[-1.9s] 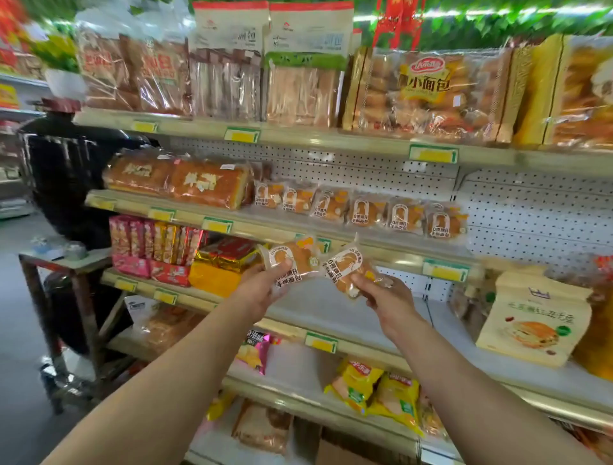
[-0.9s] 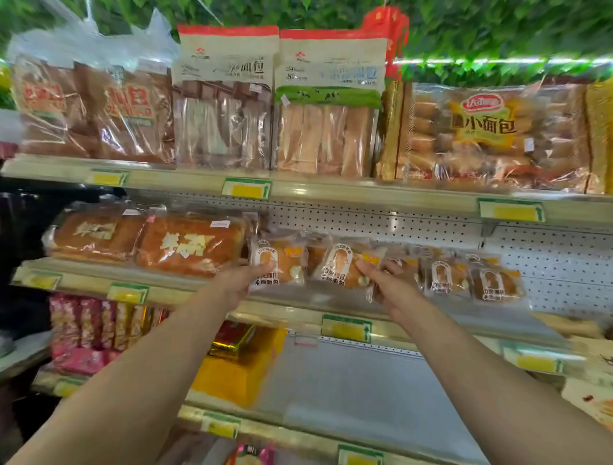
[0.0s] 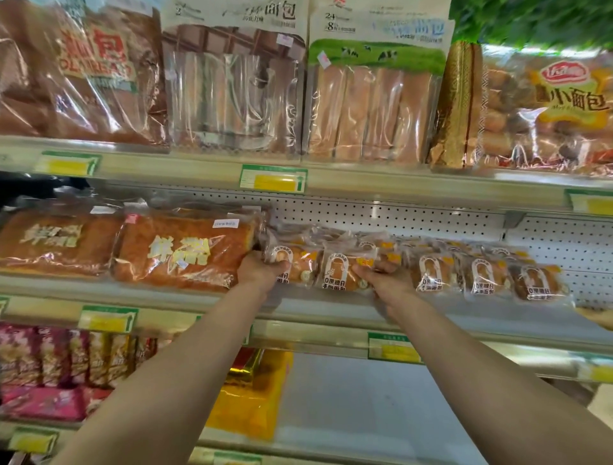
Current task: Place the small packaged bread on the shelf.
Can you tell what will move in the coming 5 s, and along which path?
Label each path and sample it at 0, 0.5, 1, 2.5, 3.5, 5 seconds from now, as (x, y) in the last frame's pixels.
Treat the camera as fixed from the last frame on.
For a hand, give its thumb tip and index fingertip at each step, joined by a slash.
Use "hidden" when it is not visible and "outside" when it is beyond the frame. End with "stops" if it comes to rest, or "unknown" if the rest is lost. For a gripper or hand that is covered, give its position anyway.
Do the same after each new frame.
small packaged bread: (293, 263) (292, 261) (290, 262) (287, 261) (357, 299) hidden
small packaged bread: (347, 269) (342, 268) (339, 269) (340, 269) (409, 297) hidden
left hand: (290, 263)/(273, 259) (286, 260)/(271, 258) (282, 261)/(267, 260) (292, 254)/(262, 258) (484, 371)/(455, 357) outside
right hand: (346, 267)/(363, 266) (345, 264)/(362, 261) (341, 267)/(356, 264) (345, 262)/(359, 263) (524, 367)/(512, 350) outside

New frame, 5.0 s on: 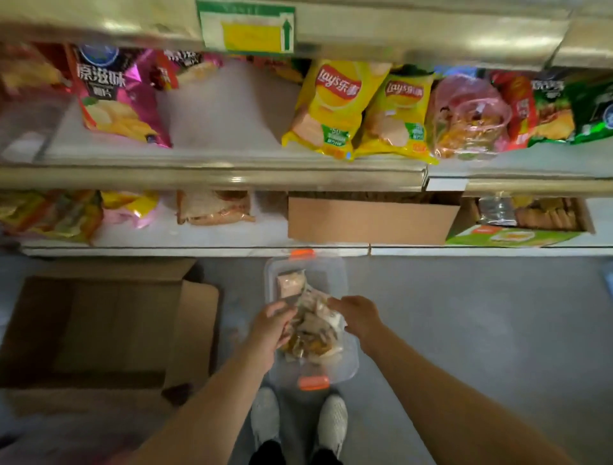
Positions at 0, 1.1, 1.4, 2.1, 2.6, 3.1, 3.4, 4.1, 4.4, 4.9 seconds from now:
small packaged bread: hidden (291, 339) (292, 340) (289, 330) (285, 313) (265, 326) (256, 303) hidden hidden hidden
small packaged bread: hidden (319, 343) (319, 340) (323, 338) (333, 300) (338, 303) (353, 268) hidden hidden hidden
left hand: (296, 313)/(296, 307) (291, 336)/(292, 354) (293, 336)/(294, 348) (298, 328)/(294, 335) (284, 301)/(292, 313) (269, 317)/(282, 332) (250, 299)/(278, 295) unknown
right hand: (327, 300)/(335, 311) (319, 331)/(324, 336) (315, 338)/(328, 340) (314, 340)/(323, 340) (329, 304)/(344, 304) (333, 309)/(337, 309) (355, 272)/(354, 276) unknown

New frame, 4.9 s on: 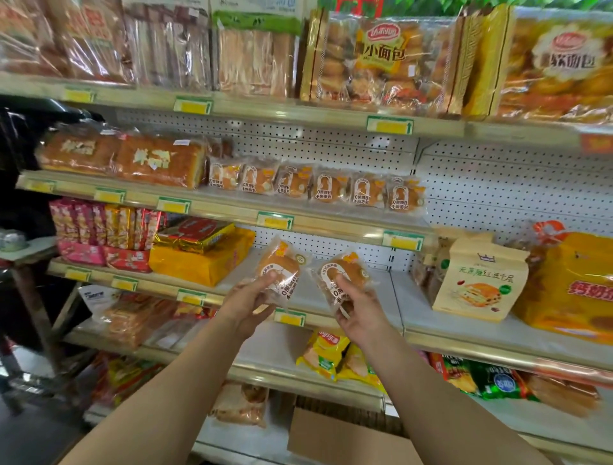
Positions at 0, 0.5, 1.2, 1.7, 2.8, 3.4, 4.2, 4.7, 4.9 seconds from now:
small packaged bread: (281, 270) (279, 252) (274, 200) (285, 180) (296, 189) (297, 190) (293, 188) (292, 185) (290, 183)
small packaged bread: (344, 278) (355, 264) (348, 215) (343, 182) (330, 190) stops
left hand: (279, 272)/(273, 274) (270, 246)/(276, 254) (276, 200)/(272, 203) (277, 175)/(265, 176) (290, 187)/(278, 184) (289, 187)/(277, 182) (284, 185)/(271, 180) (297, 179)/(282, 174) (305, 183)/(293, 180)
right hand: (331, 276)/(345, 276) (344, 264)/(352, 263) (351, 216)/(359, 218) (343, 186)/(355, 184) (328, 189)/(353, 186) (331, 195)/(345, 191) (328, 195)/(340, 191) (336, 184)/(354, 184) (338, 185)/(355, 186)

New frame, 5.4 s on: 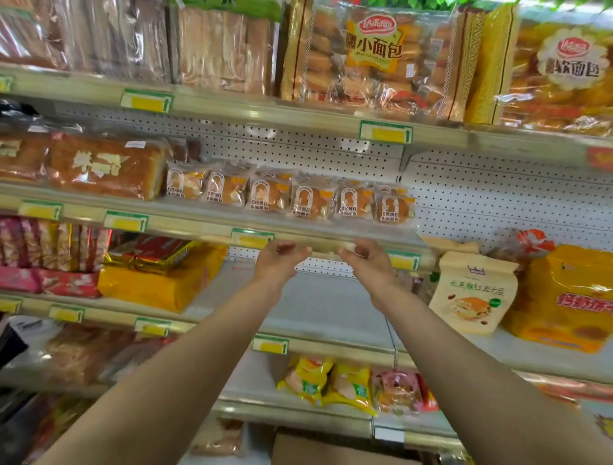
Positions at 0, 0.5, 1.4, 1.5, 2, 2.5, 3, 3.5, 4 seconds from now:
left hand: (309, 248)/(296, 246) (296, 373)/(281, 374) outside outside outside outside outside outside outside
right hand: (340, 248)/(353, 240) (320, 368)/(331, 358) outside outside outside outside outside outside outside

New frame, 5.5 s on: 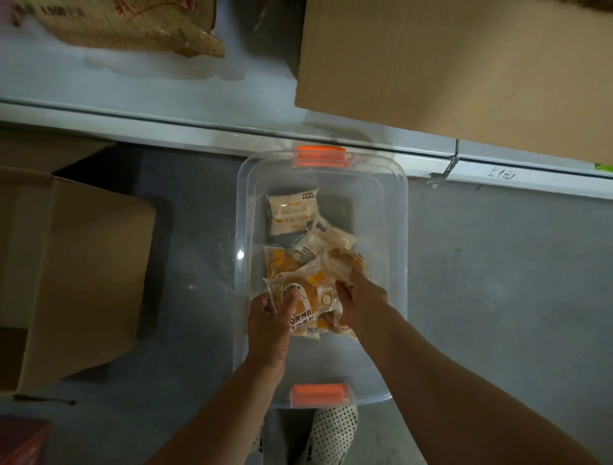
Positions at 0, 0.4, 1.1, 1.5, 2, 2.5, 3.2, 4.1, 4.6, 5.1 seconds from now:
small packaged bread: (345, 266) (370, 266) hidden hidden hidden hidden hidden hidden hidden hidden
right hand: (345, 276)/(343, 283) (369, 277)/(381, 259) unknown

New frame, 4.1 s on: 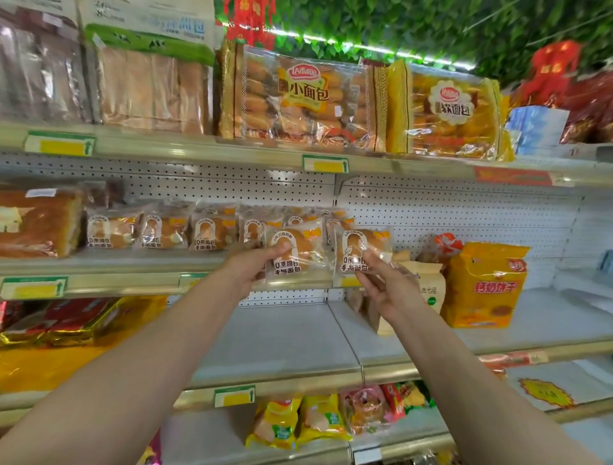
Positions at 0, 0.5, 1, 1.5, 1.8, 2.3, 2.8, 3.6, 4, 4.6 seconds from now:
small packaged bread: (297, 249) (312, 226) (309, 234) (311, 233) (312, 234) (308, 235) stops
small packaged bread: (363, 249) (363, 226) (350, 234) stops
left hand: (292, 243)/(272, 244) (313, 221)/(291, 224) (305, 228)/(290, 234) (304, 227)/(292, 235) (304, 227)/(294, 236) (308, 237)/(285, 232) (307, 233)/(281, 228) (292, 246)/(279, 243) (265, 321)/(253, 317) (261, 431)/(249, 428)
right hand: (362, 257)/(379, 261) (363, 228)/(379, 230) (352, 234)/(365, 238) (351, 237)/(360, 241) (351, 237)/(363, 241) (348, 237)/(360, 242) (350, 234)/(356, 244) (330, 233)/(335, 235) (294, 311)/(303, 312) (281, 420)/(288, 422)

